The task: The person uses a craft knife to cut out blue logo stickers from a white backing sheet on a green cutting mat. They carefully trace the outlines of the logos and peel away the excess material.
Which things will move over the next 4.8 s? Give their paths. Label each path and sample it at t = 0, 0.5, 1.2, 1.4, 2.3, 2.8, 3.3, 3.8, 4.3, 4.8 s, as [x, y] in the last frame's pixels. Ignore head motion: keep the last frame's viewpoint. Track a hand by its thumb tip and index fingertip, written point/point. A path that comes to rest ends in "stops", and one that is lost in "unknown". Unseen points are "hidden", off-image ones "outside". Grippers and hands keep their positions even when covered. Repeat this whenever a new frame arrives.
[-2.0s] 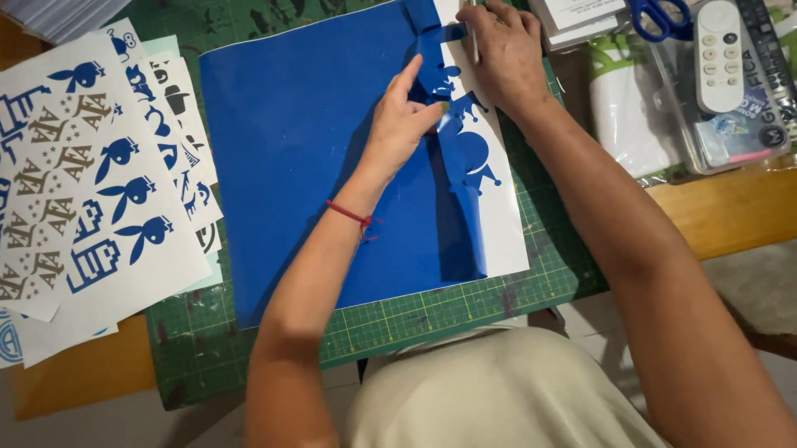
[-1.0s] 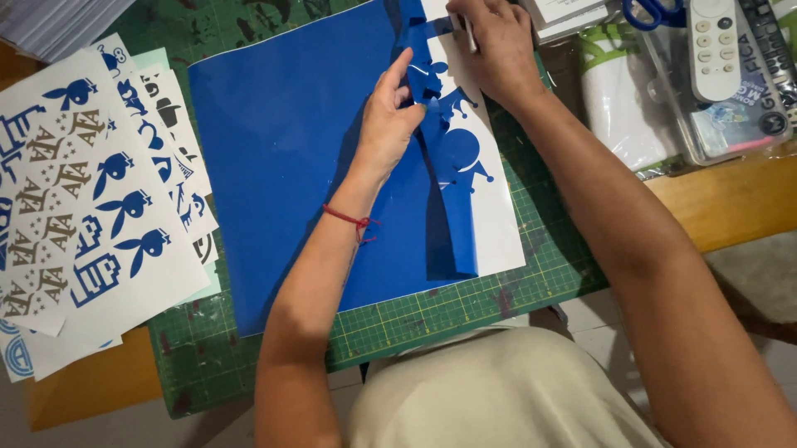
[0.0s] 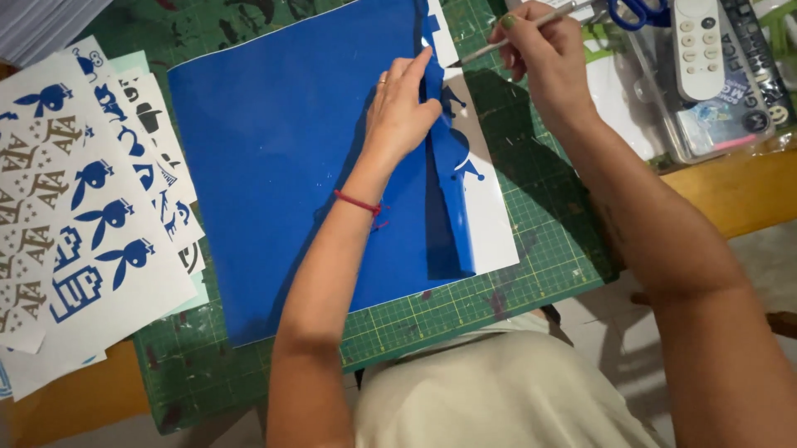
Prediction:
blue vinyl strip: [443, 134] [442, 133] [441, 134] [437, 133] [429, 134] [427, 133] [431, 133] [433, 133] [424, 133] [422, 131]
left hand: [433, 98]/[426, 49] [429, 96]/[422, 50] [424, 100]/[421, 48] [419, 97]/[416, 46] [409, 99]/[405, 42] [412, 93]/[399, 38] [412, 95]/[400, 43] [426, 106]/[391, 50] [413, 112]/[388, 51] [410, 115]/[388, 52]
right hand: [509, 22]/[493, 44] [503, 27]/[488, 48] stops

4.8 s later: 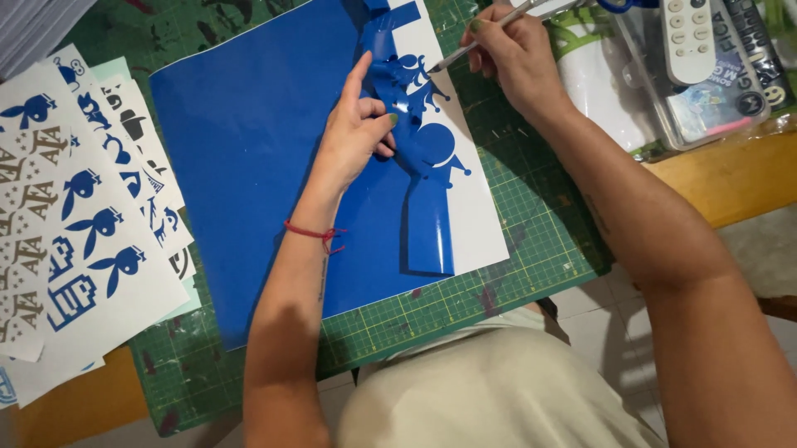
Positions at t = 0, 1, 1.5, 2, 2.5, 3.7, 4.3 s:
silver craft knife: [482, 37] [479, 49] [477, 48] [474, 53] stops
left hand: [392, 115]/[367, 51] [389, 114]/[362, 54] [385, 116]/[360, 56] [389, 119]/[362, 53] [387, 114]/[361, 48] [370, 128]/[348, 62] [374, 119]/[339, 61]

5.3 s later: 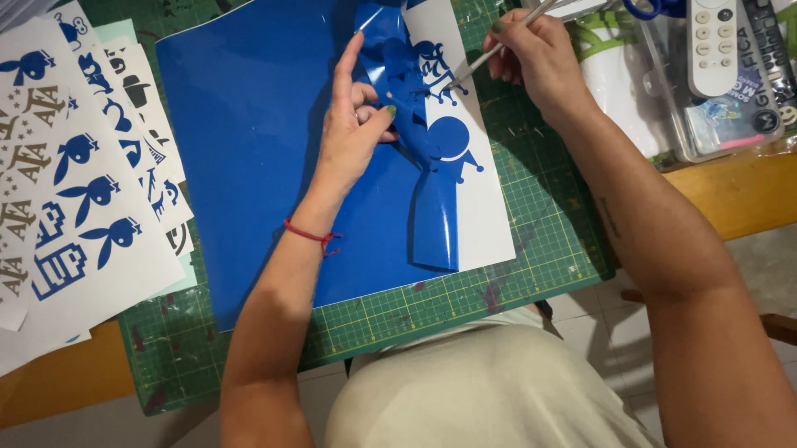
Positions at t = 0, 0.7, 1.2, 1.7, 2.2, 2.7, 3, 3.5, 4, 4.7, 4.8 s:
silver craft knife: [499, 46] [462, 45] [458, 47] [461, 45] [452, 34] [447, 53] [450, 48] [456, 44] [458, 47] [448, 48] [448, 48]
left hand: [390, 107]/[355, 38] [394, 107]/[359, 36] [396, 108]/[364, 34] [393, 109]/[365, 35] [395, 105]/[364, 33] [395, 103]/[365, 26] [395, 104]/[366, 26] [394, 104]/[360, 30] [392, 106]/[352, 37] stops
right hand: [503, 24]/[487, 50] [472, 55]/[457, 46] [451, 83]/[446, 55] [451, 89]/[447, 49] [444, 77]/[437, 39] [445, 82]/[427, 50] [448, 69]/[430, 34] [453, 59]/[438, 22] [451, 64]/[440, 24] [442, 80]/[431, 40] [441, 73]/[430, 37]

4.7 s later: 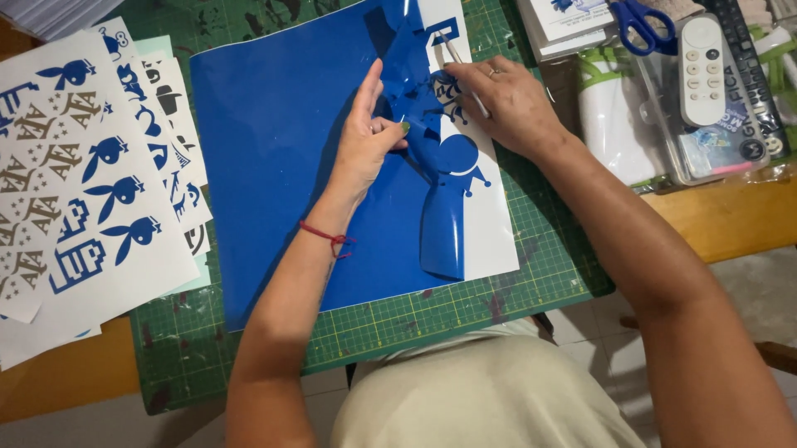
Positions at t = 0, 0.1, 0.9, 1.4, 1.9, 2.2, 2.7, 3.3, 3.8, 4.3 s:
silver craft knife: [463, 71] [464, 71] [502, 77] [503, 83] [501, 80] [500, 78] [504, 76] [502, 81] [499, 82] [509, 76]
right hand: [456, 99]/[449, 63] [456, 93]/[448, 60] [499, 63]/[474, 76] [502, 76]/[481, 81] [502, 73]/[481, 77] [501, 70]/[480, 73] [503, 68]/[485, 74] [501, 73]/[481, 82] [497, 78]/[479, 83] [505, 71]/[485, 78]

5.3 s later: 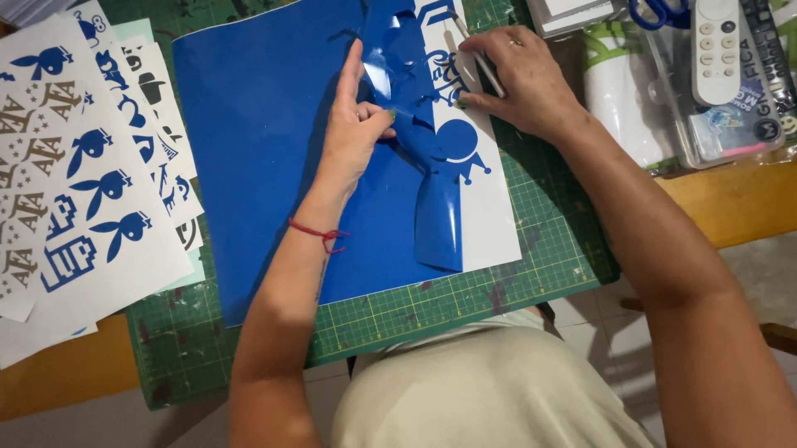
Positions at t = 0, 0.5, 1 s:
left hand: [394, 111]/[355, 42] [388, 112]/[350, 46] [387, 114]/[351, 58]

